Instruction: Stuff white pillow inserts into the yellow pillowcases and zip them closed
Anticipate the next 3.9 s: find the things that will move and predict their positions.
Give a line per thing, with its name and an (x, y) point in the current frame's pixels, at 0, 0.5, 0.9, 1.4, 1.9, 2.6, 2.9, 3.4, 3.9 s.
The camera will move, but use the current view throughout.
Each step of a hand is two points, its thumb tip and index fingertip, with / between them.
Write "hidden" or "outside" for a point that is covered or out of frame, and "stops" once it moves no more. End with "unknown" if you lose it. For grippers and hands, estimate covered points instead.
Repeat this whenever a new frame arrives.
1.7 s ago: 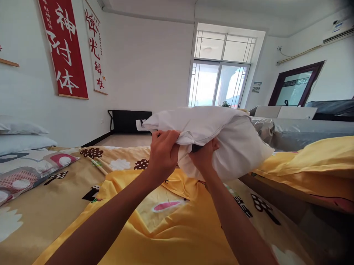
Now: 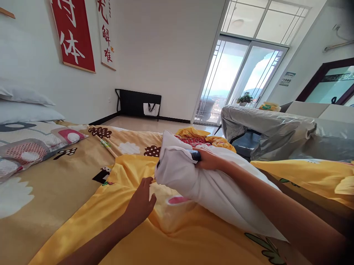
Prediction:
white pillow insert: (221, 185) (229, 189) (231, 193) (231, 191) (233, 193) (232, 195) (234, 195) (237, 198) (242, 201)
yellow pillowcase with bunny print: (158, 225) (150, 227) (146, 222) (141, 223) (151, 221) (151, 233) stops
left hand: (153, 194)/(156, 184) (147, 199)/(146, 205) (149, 179)/(154, 176) (147, 163)/(152, 162) (151, 177)/(154, 177) (154, 205)/(154, 205) (160, 213)/(149, 219) (171, 188)/(159, 200) (165, 191)/(158, 205)
right hand: (196, 165)/(189, 159) (184, 181)/(176, 176) (179, 185)/(172, 180) (170, 189)/(167, 184) (164, 181)/(164, 176) stops

